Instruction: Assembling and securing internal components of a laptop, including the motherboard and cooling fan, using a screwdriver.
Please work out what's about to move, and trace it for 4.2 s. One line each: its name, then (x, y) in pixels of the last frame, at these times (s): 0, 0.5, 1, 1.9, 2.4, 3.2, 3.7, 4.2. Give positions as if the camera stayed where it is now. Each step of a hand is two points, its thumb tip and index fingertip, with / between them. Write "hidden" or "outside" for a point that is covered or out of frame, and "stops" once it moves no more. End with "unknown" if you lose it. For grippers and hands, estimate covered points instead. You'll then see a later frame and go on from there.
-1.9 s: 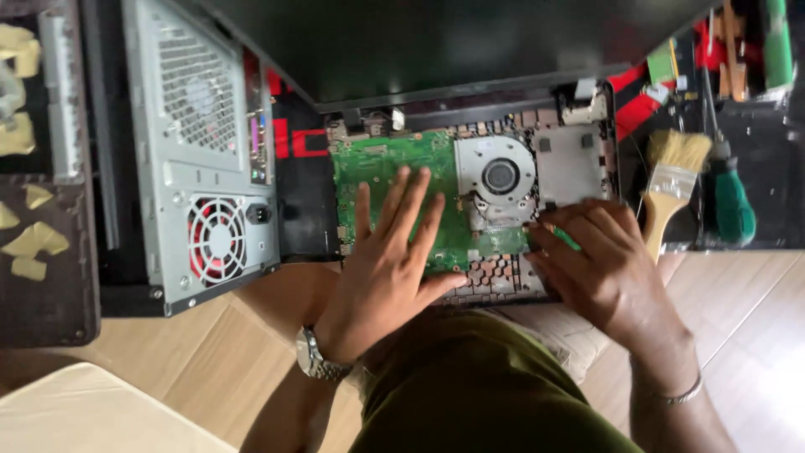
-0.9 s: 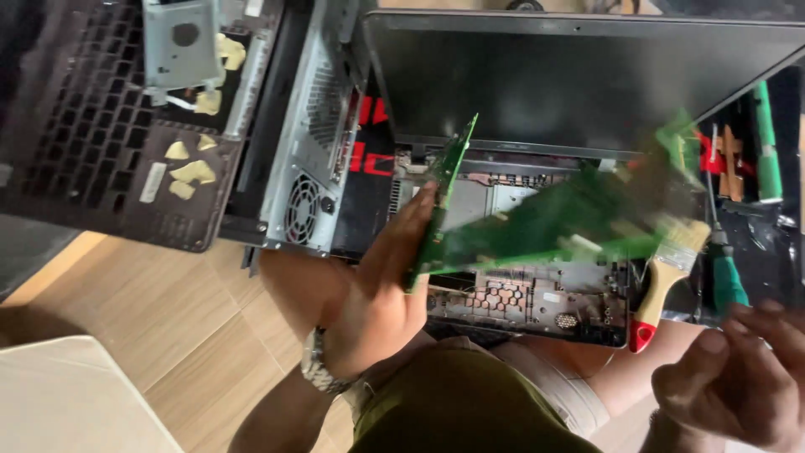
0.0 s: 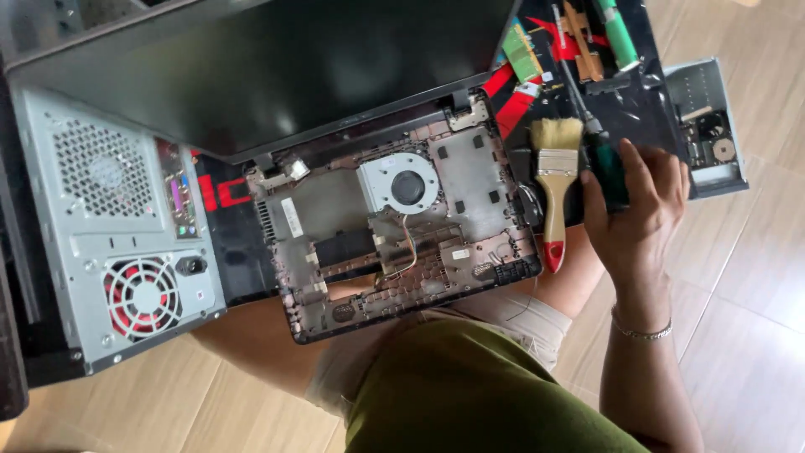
green-handled screwdriver: (596, 136) (618, 141) (562, 232) (463, 191) (461, 192) (446, 177) (425, 185) (438, 169)
right hand: (590, 169)/(622, 144) (631, 174)/(645, 156) (627, 250)/(640, 209) (517, 197)/(543, 149) (520, 196)/(543, 145) (483, 175)/(510, 121) (472, 208)/(475, 141) (494, 158)/(487, 109)

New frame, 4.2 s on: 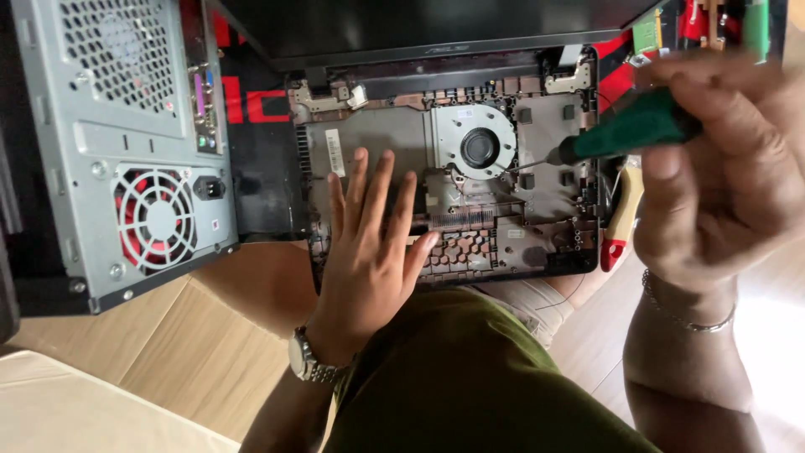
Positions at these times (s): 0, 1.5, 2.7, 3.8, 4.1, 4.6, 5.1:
green-handled screwdriver: (589, 145) (577, 151) (572, 160) (579, 156) (566, 163) (571, 177) (558, 173)
left hand: (440, 233)/(414, 173) (457, 225)/(432, 163) (589, 180)/(547, 152) (480, 199)/(475, 134) (470, 232)/(461, 149) (467, 229)/(456, 146) (463, 228)/(452, 149)
right hand: (660, 146)/(679, 81) (653, 156)/(686, 100) (563, 206)/(618, 107) (580, 175)/(625, 102) (578, 175)/(647, 182) (645, 209)/(578, 164) (571, 173)/(644, 191)

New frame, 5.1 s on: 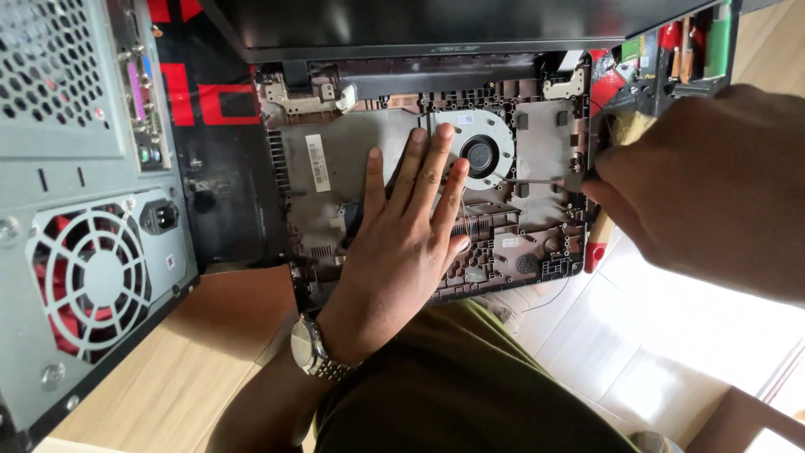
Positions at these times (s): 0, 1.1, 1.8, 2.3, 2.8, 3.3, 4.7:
green-handled screwdriver: (575, 182) (570, 184) (639, 173) (641, 175) (651, 172) (654, 165) (498, 121)
left hand: (469, 236)/(468, 156) (472, 244)/(469, 166) (624, 198)/(630, 164) (632, 196)/(606, 170) (643, 198)/(627, 161) (634, 191)/(639, 159) (499, 161)/(483, 142)
right hand: (590, 183)/(664, 203) (569, 172)/(666, 181) (666, 208)/(725, 111) (690, 213)/(715, 146) (710, 196)/(744, 138) (737, 187)/(731, 140) (574, 173)/(590, 154)

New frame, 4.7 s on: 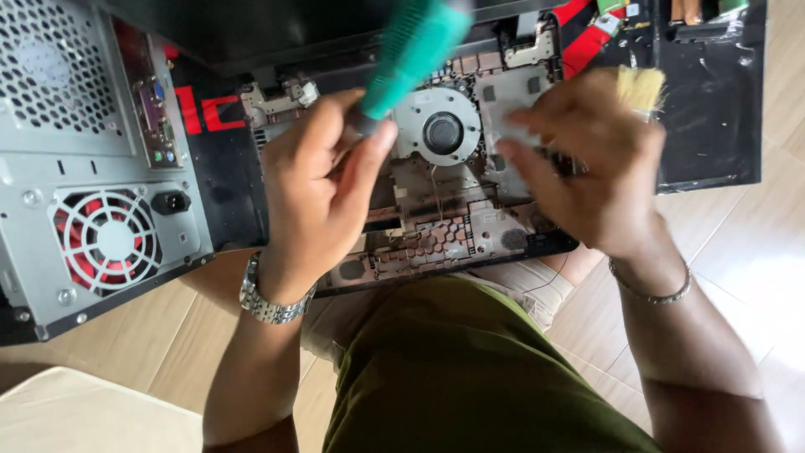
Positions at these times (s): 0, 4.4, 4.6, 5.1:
green-handled screwdriver: (384, 94) (496, 32) (509, 19) (501, 37)
left hand: (388, 130)/(380, 116) (528, 58)/(518, 9) (525, 64)/(502, 35) (518, 54)/(503, 28)
right hand: (502, 139)/(513, 117) outside (497, 20)/outside outside

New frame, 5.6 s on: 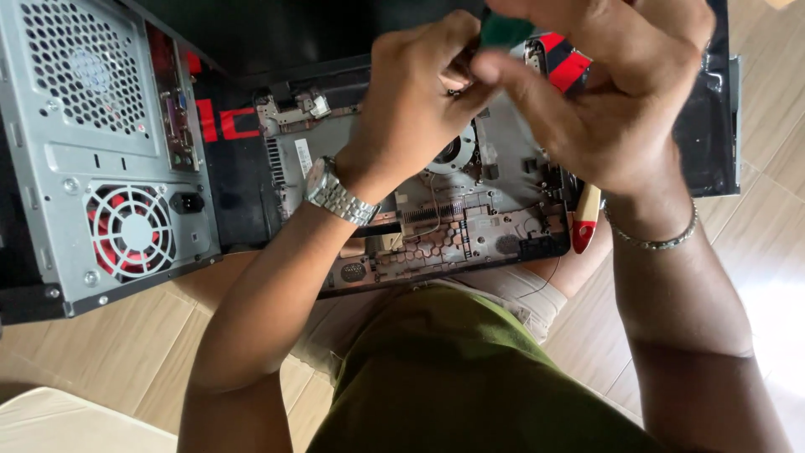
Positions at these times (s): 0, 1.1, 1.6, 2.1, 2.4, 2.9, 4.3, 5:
green-handled screwdriver: (494, 40) (486, 43) (495, 39) (485, 47) (491, 40) (486, 41) (463, 58) (476, 66)
left hand: (514, 77)/(498, 54) (508, 72)/(490, 58) (509, 77)/(495, 40) (506, 74)/(487, 51) (503, 69)/(480, 73) (505, 67)/(489, 48) (486, 89)/(469, 73) (500, 93)/(488, 69)
right hand: (490, 35)/outside (521, 21)/outside (509, 19)/outside (497, 44)/outside (503, 52)/outside (496, 50)/outside (476, 93)/(486, 5) (495, 105)/(511, 17)

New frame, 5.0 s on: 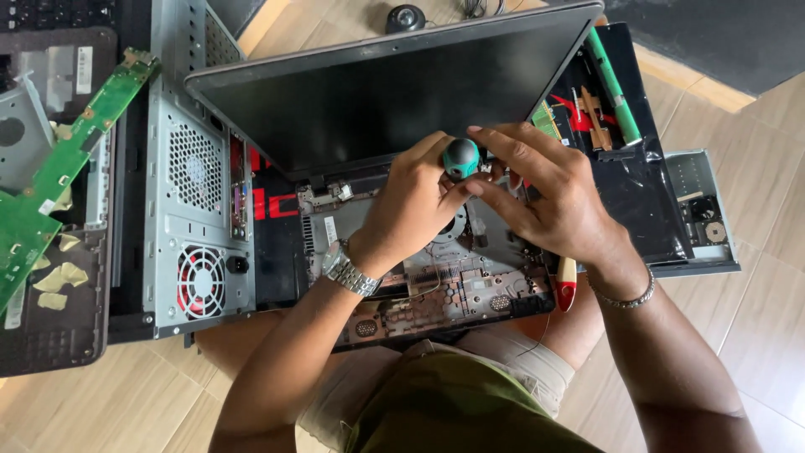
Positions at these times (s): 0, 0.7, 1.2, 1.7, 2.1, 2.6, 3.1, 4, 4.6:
green-handled screwdriver: (459, 161) (431, 179) (422, 195) (430, 204) (434, 207) (426, 210) (435, 205) (453, 197) (460, 197)
left hand: (478, 178)/(468, 163) (479, 193)/(460, 181) (463, 210)/(441, 207) (470, 220)/(442, 220) (468, 222)/(453, 203) (463, 222)/(450, 205) (470, 217)/(457, 200) (489, 216)/(471, 204) (495, 218)/(469, 211)
right hand: (471, 186)/(474, 133) (470, 209)/(469, 192) (468, 235)/(464, 228) (472, 230)/(474, 238) (462, 233)/(472, 239) (458, 233)/(469, 238) (551, 164)/(550, 152) (625, 173)/(626, 171) (612, 176)/(613, 176)

